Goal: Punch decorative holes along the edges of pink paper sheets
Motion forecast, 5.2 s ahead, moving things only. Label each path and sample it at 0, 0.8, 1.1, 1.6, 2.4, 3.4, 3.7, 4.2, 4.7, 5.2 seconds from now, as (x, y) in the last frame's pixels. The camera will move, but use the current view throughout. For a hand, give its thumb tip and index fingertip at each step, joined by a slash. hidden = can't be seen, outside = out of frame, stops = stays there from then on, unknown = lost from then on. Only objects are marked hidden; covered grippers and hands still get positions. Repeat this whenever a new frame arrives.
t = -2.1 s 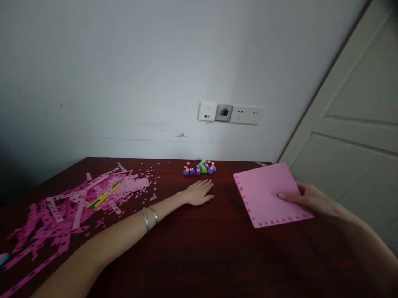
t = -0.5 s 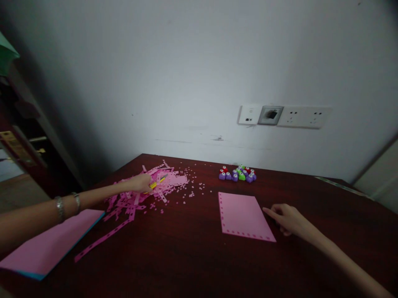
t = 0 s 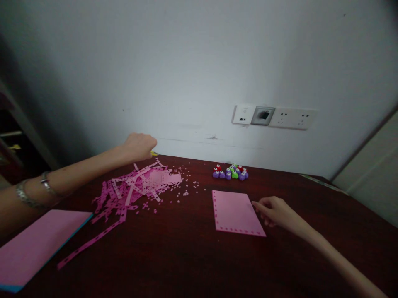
light pink sheet with punched edges: (236, 212) (236, 212) (234, 208) (235, 201) (236, 203) (236, 201) (227, 250) (240, 265) (234, 244) (240, 258)
stack of pink and pale blue paper: (236, 214) (236, 214) (235, 210) (238, 206) (242, 201) stops
yellow utility knife: (153, 154) (278, 207) (268, 204) (268, 196) (280, 204) (297, 197) (281, 206) (304, 224) (290, 240) (279, 251)
left hand: (155, 156)/(151, 153) (210, 197)/(209, 199) (212, 196)/(213, 197) (216, 188)/(217, 189) (223, 199)/(215, 187) (233, 176)/(233, 177) (252, 227)/(258, 234) outside/(260, 274) (244, 262)/(247, 236) (250, 273)/(252, 240)
right hand: (249, 204)/(259, 214) (271, 201)/(267, 207) (262, 199)/(260, 205) (262, 192)/(261, 197) (272, 201)/(266, 206) (286, 196)/(281, 197) (270, 206)/(267, 205) (296, 223)/(288, 215) (285, 246)/(282, 240) (277, 257)/(264, 239)

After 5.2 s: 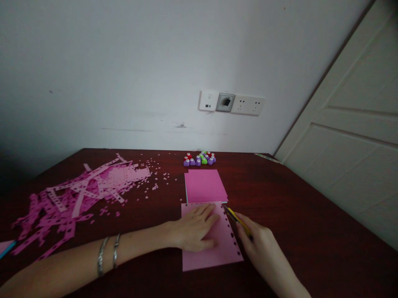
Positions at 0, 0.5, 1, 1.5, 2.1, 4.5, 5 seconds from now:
yellow utility knife: (238, 220) (231, 215) (227, 214) (228, 215) (229, 220) hidden hidden
left hand: (217, 246)/(219, 217) (217, 244)/(219, 212) (218, 247)/(220, 208) (221, 247)/(221, 210) (220, 247)/(222, 210) (222, 248)/(221, 209) (216, 251)/(226, 222)
right hand: (237, 225)/(228, 213) (235, 226)/(226, 213) (235, 228)/(228, 214) (238, 233)/(229, 217) (240, 243)/(231, 225) unknown

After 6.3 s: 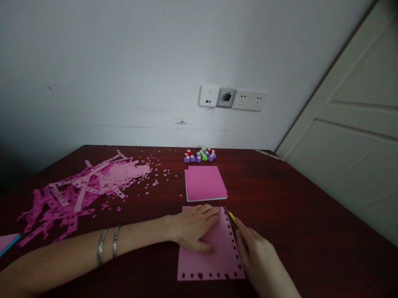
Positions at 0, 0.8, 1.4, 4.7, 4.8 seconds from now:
light pink sheet with punched edges: (208, 241) (208, 240) (208, 240) (203, 234) (200, 230)
yellow utility knife: (233, 219) (230, 216) (229, 219) (257, 244) (251, 233)
left hand: (214, 254)/(222, 218) (215, 255)/(224, 212) (214, 256)/(226, 214) (211, 241)/(219, 225) (210, 244)/(217, 223)
right hand: (244, 233)/(230, 217) (240, 233)/(230, 218) (240, 243)/(230, 224) (271, 269)/(253, 242) (264, 253)/(249, 232)

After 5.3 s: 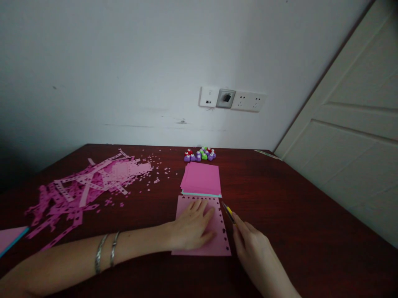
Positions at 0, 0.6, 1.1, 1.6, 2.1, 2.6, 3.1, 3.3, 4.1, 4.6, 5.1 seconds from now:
light pink sheet with punched edges: (200, 224) (200, 226) (200, 226) (200, 226) (200, 226) (200, 226) (209, 198) (211, 195) (212, 185) (219, 180) (221, 178)
yellow utility knife: (231, 214) (219, 194) (148, 171) (126, 182) stops
left hand: (214, 235)/(214, 211) (213, 185)/(217, 190) (156, 162)/(151, 166) (141, 171)/(134, 171) (184, 190)/(180, 191) (194, 199)/(192, 200) (201, 182)/(197, 183) (209, 176)/(203, 180) (208, 176)/(204, 178) (207, 173)/(206, 174) (204, 172)/(202, 176)
right hand: (240, 227)/(229, 212) (223, 199)/(220, 191) (227, 198)/(224, 191) (228, 206)/(225, 207) (220, 217)/(223, 212) (220, 217)/(222, 205) (214, 178)/(212, 182) (211, 179)/(213, 185) (211, 172)/(205, 175) (214, 177)/(210, 174) (219, 169)/(217, 167)

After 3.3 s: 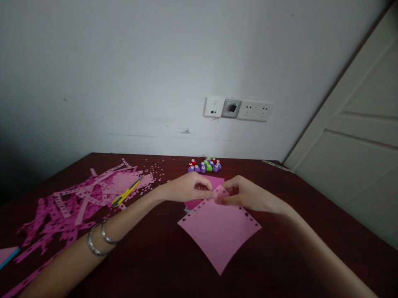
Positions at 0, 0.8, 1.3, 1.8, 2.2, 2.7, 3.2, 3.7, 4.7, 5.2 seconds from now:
light pink sheet with punched edges: (220, 225) (221, 211) (229, 204) (230, 202) (227, 188) (233, 190) (236, 199) (240, 202) (205, 175) (209, 171)
left hand: (217, 197)/(209, 201) (214, 197)/(210, 199) (213, 193)/(212, 193) (211, 192)/(208, 196) (208, 174)/(206, 181) (208, 184)/(210, 186) (208, 181)/(206, 188) (206, 185)/(203, 192) (197, 162)/(197, 167) (212, 171)/(214, 178)
right hand: (218, 201)/(221, 208) (218, 193)/(212, 195) (222, 198)/(217, 194) (227, 188)/(225, 185) (235, 187)/(226, 173) (237, 173)/(231, 159) (242, 189)/(228, 162) (248, 190)/(232, 164) (232, 170)/(237, 179) (221, 177)/(214, 174)

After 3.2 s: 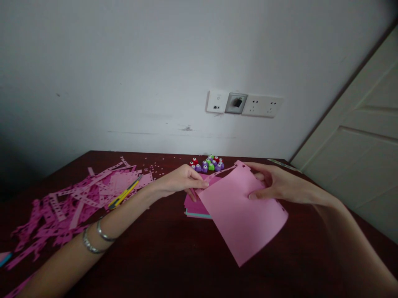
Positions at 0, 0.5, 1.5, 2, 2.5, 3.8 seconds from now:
light pink sheet with punched edges: (243, 211) (249, 215) (207, 180) (212, 176) (230, 223) (246, 206)
left hand: (210, 187)/(209, 193) (208, 191)/(205, 198) (198, 164)/(198, 169) (214, 175)/(216, 181) (217, 185)/(215, 187) (212, 192)/(210, 197)
right hand: (250, 197)/(233, 164) (256, 198)/(237, 166) (237, 173)/(243, 182) (225, 180)/(217, 177) (230, 191)/(229, 199) (241, 171)/(238, 177)

